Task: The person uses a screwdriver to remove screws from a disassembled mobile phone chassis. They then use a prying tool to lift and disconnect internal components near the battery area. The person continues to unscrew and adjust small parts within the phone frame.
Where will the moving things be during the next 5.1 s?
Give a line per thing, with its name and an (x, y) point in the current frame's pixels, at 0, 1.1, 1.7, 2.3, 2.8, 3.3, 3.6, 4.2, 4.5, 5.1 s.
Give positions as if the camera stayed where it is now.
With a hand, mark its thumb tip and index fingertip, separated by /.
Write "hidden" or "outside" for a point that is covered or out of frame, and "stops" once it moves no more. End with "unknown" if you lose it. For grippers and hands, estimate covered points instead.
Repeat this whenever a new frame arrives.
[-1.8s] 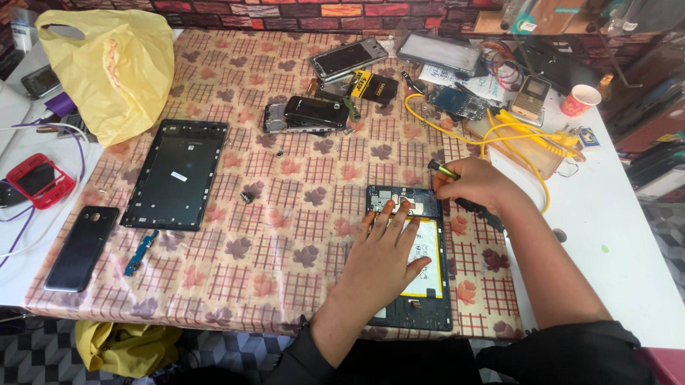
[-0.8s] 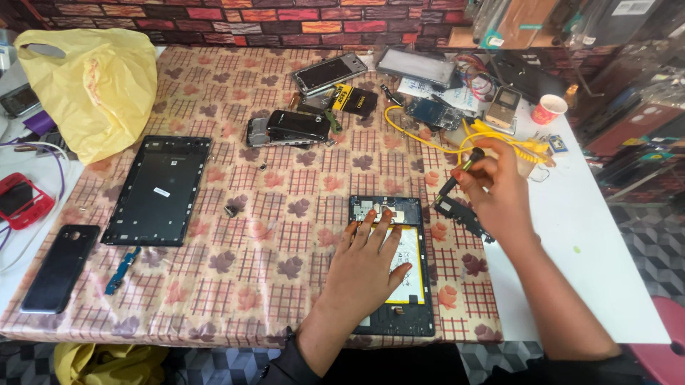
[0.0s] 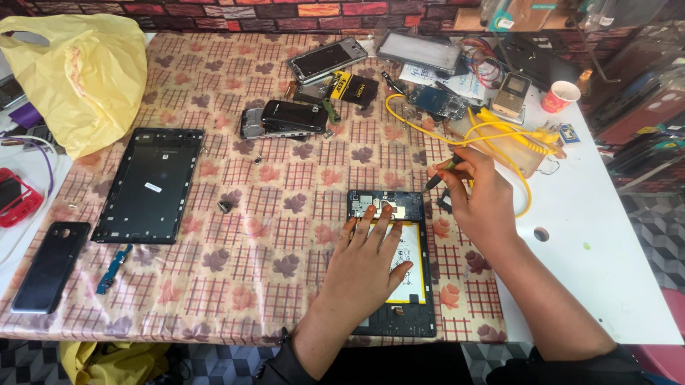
left hand: (408, 265)/(396, 227) (413, 210)/(403, 180) (427, 187)/(427, 172) (426, 192)/(427, 174) (424, 186)/(429, 167) (426, 188)/(426, 174) (425, 185)/(432, 167) (423, 185)/(428, 172) (425, 186)/(428, 167) (425, 188)/(429, 173)
right hand: (445, 173)/(461, 153) (422, 166)/(438, 149) (447, 167)/(441, 134) (430, 167)/(444, 158) (444, 164)/(446, 144) (439, 168)/(442, 141) (440, 168)/(444, 150) (441, 165)/(432, 143) (440, 169)/(440, 151) (436, 174)/(437, 142)

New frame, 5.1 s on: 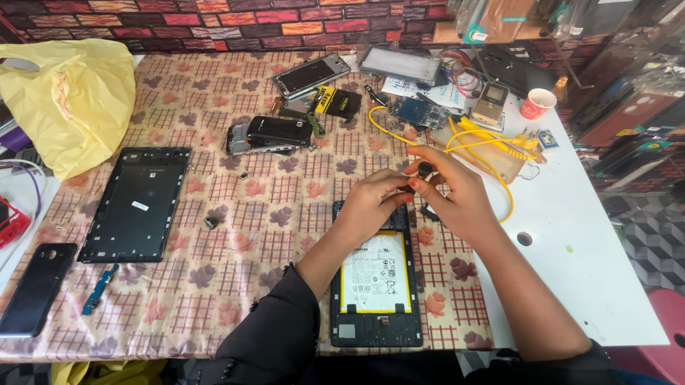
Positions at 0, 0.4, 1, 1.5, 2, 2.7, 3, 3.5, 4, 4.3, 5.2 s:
left hand: (407, 198)/(410, 182) (404, 195)/(404, 175) (384, 197)/(393, 174) (406, 205)/(403, 186) (391, 238)/(385, 209) (388, 244)/(384, 205) (391, 241)/(387, 194) (408, 203)/(405, 191) (406, 205)/(404, 194) (381, 211)/(382, 202) (383, 236)/(380, 210)
right hand: (414, 184)/(413, 153) (413, 191)/(405, 159) (410, 187)/(419, 163) (403, 189)/(415, 171) (410, 197)/(408, 185) (403, 182)/(422, 182) (403, 188)/(418, 185) (406, 195)/(423, 157) (413, 197)/(409, 169) (413, 197)/(412, 175) (403, 185)/(418, 157)

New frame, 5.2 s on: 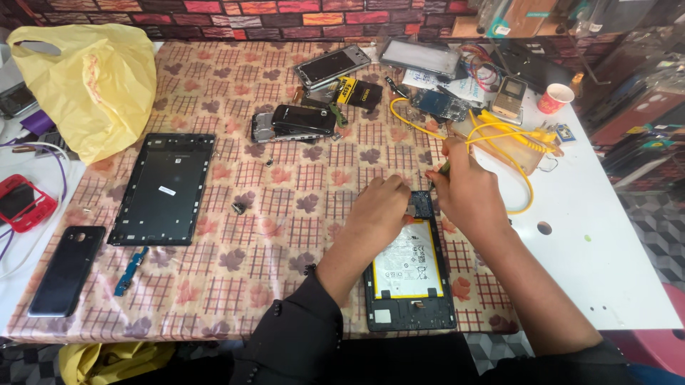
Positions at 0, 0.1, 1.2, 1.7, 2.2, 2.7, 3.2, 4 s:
green and black precision screwdriver: (443, 170) (444, 171) (457, 173) (447, 172) (441, 167) (437, 170) (491, 130) (433, 176)
left hand: (408, 223)/(406, 198) (408, 224)/(405, 200) (408, 222)/(406, 195) (408, 222)/(406, 197) (408, 220)/(407, 193) (407, 221)/(405, 199) (408, 221)/(407, 192) (392, 223)/(392, 186)
right hand: (431, 173)/(448, 146) (430, 175)/(450, 148) (449, 180)/(462, 158) (444, 186)/(448, 161) (437, 180)/(442, 154) (430, 177)/(439, 156) (482, 142)/(510, 96) (432, 184)/(435, 181)

